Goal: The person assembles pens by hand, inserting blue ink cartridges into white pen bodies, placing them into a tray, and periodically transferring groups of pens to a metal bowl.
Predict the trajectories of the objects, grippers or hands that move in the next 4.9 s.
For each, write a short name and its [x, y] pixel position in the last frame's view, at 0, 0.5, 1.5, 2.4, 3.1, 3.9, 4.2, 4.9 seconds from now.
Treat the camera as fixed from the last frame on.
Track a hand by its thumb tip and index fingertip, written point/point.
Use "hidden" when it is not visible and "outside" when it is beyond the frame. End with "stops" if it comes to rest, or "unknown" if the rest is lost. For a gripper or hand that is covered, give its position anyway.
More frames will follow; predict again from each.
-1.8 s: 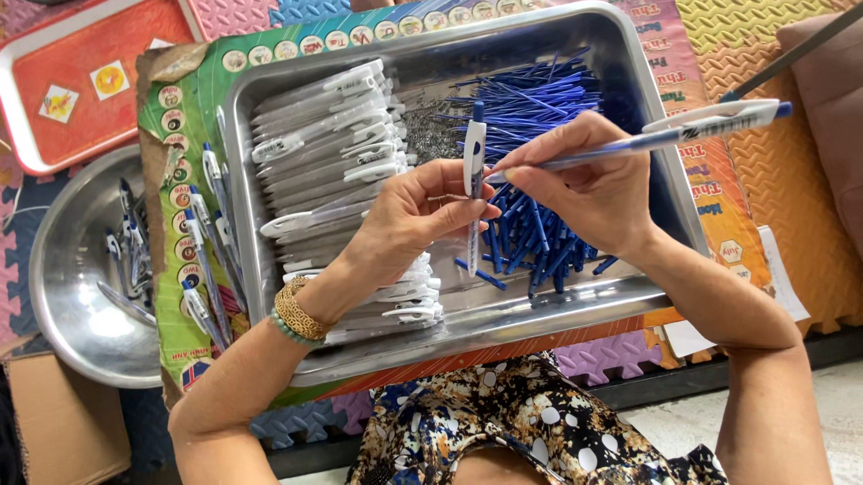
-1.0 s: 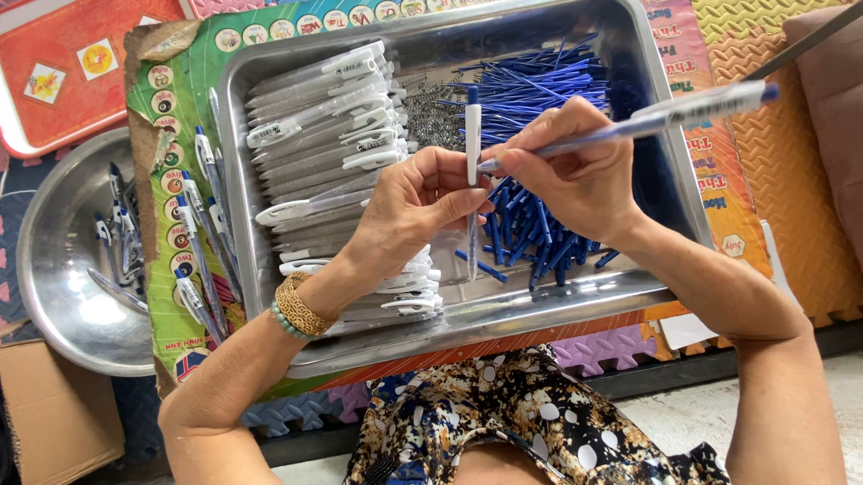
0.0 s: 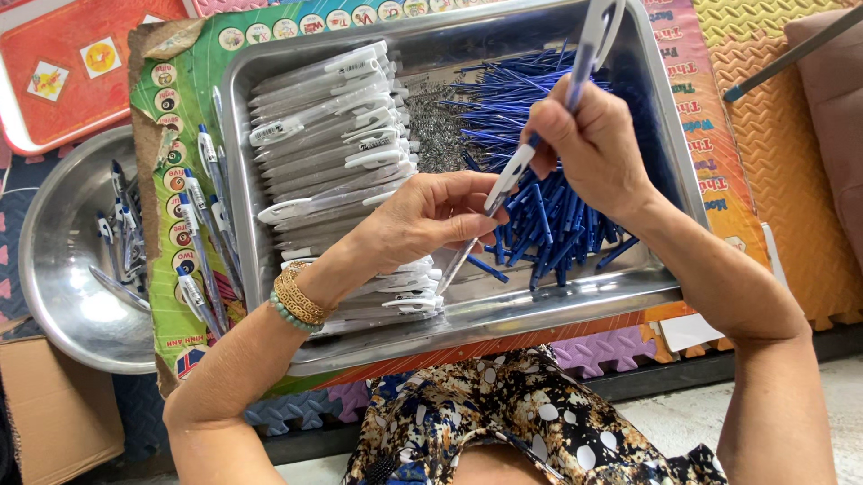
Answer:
white and blue click pen: [584, 61] [719, 24] [572, 108] [605, 104] [608, 103] [615, 102] [622, 132] [624, 104]
clear pen barrel with white clip: [483, 220] [475, 211] [459, 134] [352, 142] [317, 237] [351, 259] stops
blue ink cartridge: hidden hidden [524, 164] [533, 100] [527, 118] [527, 128] [515, 159] hidden
left hand: [491, 227]/[516, 188] [486, 222]/[507, 186] [496, 133]/[480, 149] [381, 131]/[376, 133] [331, 255]/[311, 234] [323, 254]/[323, 220] [456, 201]/[449, 177] [295, 152]/[337, 119]
right hand: [534, 106]/[536, 136] [721, 6]/[671, 38] [537, 141]/[507, 158] [581, 106]/[601, 109] [578, 101]/[597, 119] [580, 106]/[578, 113] [572, 128]/[562, 134] [623, 107]/[612, 88]

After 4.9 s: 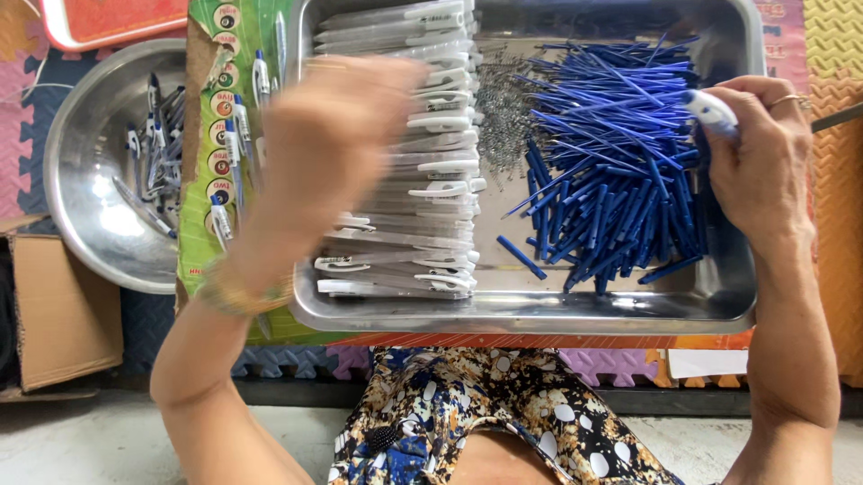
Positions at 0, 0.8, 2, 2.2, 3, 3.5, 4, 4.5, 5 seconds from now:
white and blue click pen: [715, 116] [731, 121] [500, 206] [542, 192] [724, 148] [693, 165] [774, 113] [726, 40] [711, 111]
clear pen barrel with white clip: [237, 263] [245, 267] [550, 111] [527, 123] [538, 157] [530, 163] [526, 168] [529, 203] [513, 185]
left hand: [367, 98]/[420, 70] [257, 231]/[223, 177] [544, 146]/[544, 55] [513, 130]/[514, 55] [544, 166]/[567, 116] [547, 172]/[555, 124] [538, 178]/[563, 131] [542, 210]/[580, 151] [524, 187]/[557, 160]
right hand: [713, 118]/[706, 95] [711, 113]/[706, 102] [517, 201]/[523, 189] [508, 193]/[534, 180] [575, 138]/[592, 131] [553, 144]/[576, 146] [693, 72]/[650, 91] [679, 22]/[660, 79] [689, 141]/[679, 154]

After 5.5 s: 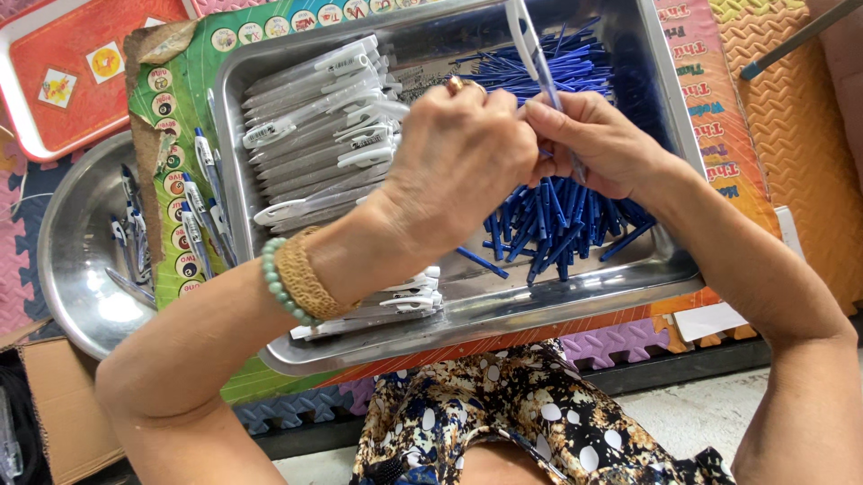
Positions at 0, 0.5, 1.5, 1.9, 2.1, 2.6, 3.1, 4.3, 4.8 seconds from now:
white and blue click pen: [546, 84] [581, 63] [573, 77] [572, 78] [572, 78] [571, 73] [576, 70] [663, 126] [634, 136]
clear pen barrel with white clip: [458, 115] [332, 118] [313, 125] [318, 126] [318, 126] [326, 134] [326, 134] hidden hidden
clear pen barrel with white clip: [207, 258] [207, 258] [207, 258] [207, 258] [207, 258] [207, 258] [218, 265] [341, 204] [468, 172]
left hand: [529, 159]/[499, 132] [385, 126]/[371, 120] [336, 140]/[334, 118] [331, 136]/[338, 115] [335, 132]/[336, 112] [189, 177]/[176, 147] [211, 240]/[190, 213] [358, 206]/[348, 154] [469, 181]/[474, 121]
right hand: [534, 112]/[521, 132] [548, 107]/[551, 118] [567, 95]/[578, 86] [567, 96]/[579, 87] [566, 97]/[578, 87] [563, 93]/[574, 86] [566, 90]/[572, 83] [549, 149]/[535, 161] [525, 150]/[535, 141]

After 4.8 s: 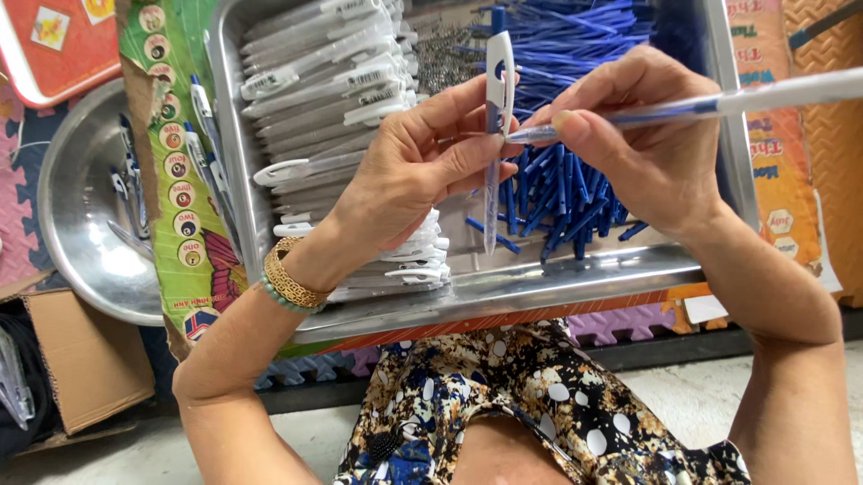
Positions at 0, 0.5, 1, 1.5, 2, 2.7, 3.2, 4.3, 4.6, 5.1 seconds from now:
white and blue click pen: [694, 108] [706, 96] [710, 128] [702, 175] [566, 284] [671, 24] [661, 85] [745, 18] [753, 11] [744, 4]
clear pen barrel with white clip: [495, 141] [507, 140] [507, 163] [505, 195] [486, 187] [501, 218] [483, 224] [402, 110] [339, 79] [296, 107]
blue ink cartridge: hidden hidden hidden hidden hidden [569, 120] hidden [614, 49] [618, 52] [611, 60]
left hand: [494, 151]/[503, 81] [510, 158]/[528, 96] [514, 174]/[545, 125] [511, 217]/[529, 153] [495, 200]/[501, 145] [507, 230]/[531, 174] [492, 227]/[521, 188] [420, 110]/[437, 124] [381, 85]/[385, 56] [288, 117]/[249, 90]
right hand: [562, 118]/[573, 108] [600, 103]/[602, 86] [570, 128]/[585, 117] [561, 178]/[584, 175] [502, 219]/[507, 212] [610, 28]/[592, 90] [633, 124]/[624, 123] outside/[688, 6] outside/[691, 9] outside/[683, 14]

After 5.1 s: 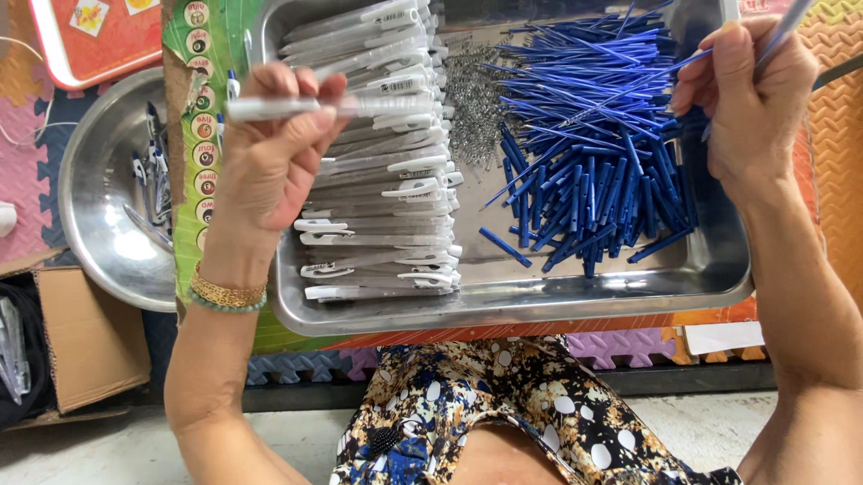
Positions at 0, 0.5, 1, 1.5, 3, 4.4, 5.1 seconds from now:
white and blue click pen: [766, 47] [768, 52] [749, 61] [735, 37] [700, 48] [715, 84] [667, 129]
clear pen barrel with white clip: [337, 108] [361, 141] stops
clear pen barrel with white clip: [243, 180] [243, 180] [243, 180] [243, 180] [157, 153] [500, 156] [495, 158]
blue ink cartridge: [634, 89] [634, 91] [623, 102] [628, 79] hidden hidden hidden
left hand: [327, 117]/[295, 89] [333, 136]/[322, 119] [564, 147]/[531, 155] [450, 116]/[449, 140] [175, 150]/[167, 126] [505, 169]/[527, 119] [508, 169]/[517, 133]
right hand: [726, 25]/[706, 52] [726, 28]/[708, 55] [694, 54]/[674, 77] [690, 38]/[677, 60] [682, 71]/[684, 87] [560, 120]/[585, 104] [523, 143]/[553, 129]

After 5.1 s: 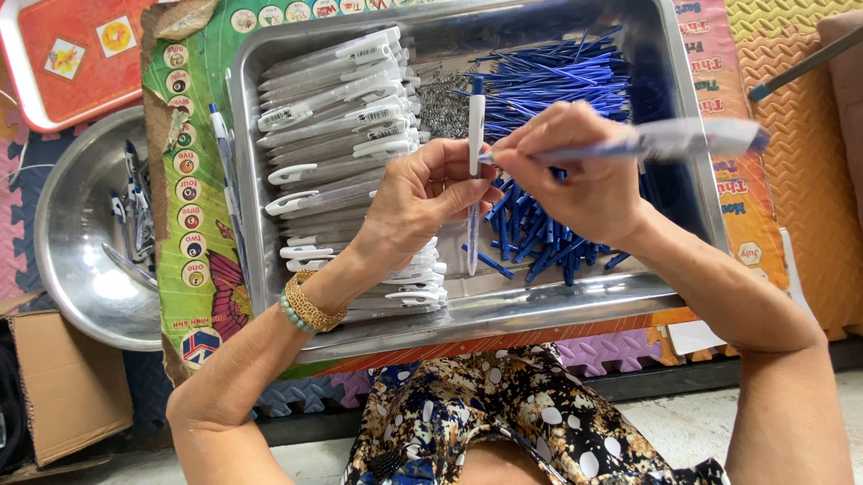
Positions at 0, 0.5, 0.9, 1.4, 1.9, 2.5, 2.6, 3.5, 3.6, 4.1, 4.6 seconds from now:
white and blue click pen: [627, 145] [631, 57] [611, 41] [775, 82] [713, 116] [750, 71] [723, 74] [684, 73] stops
clear pen barrel with white clip: [475, 179] [481, 197] [486, 210] [467, 226] [460, 228] [402, 133] [400, 117] [298, 201] [324, 224] [349, 248] [356, 241]
blue ink cartridge: hidden hidden [544, 124] [612, 147] [619, 128] [630, 102] [600, 114] [582, 117] [583, 117] hidden hidden
left hand: [487, 189]/[493, 155] [489, 204]/[508, 167] [494, 221]/[519, 179] [475, 240]/[509, 216] [466, 237]/[500, 216] [435, 141]/[427, 144] [425, 136]/[434, 126] [309, 213]/[259, 175] [332, 240]/[290, 218] [300, 250]/[288, 229] [232, 237]/[217, 206]
right hand: [499, 164]/[526, 150] [568, 85]/[539, 95] [559, 70]/[565, 100] [736, 73]/[717, 101] [675, 145]/[664, 131] [712, 63]/[685, 86] [680, 77]/[651, 105] [646, 79]/[638, 97] [645, 79]/[641, 97] [647, 84]/[636, 99] [646, 89]/[633, 103]

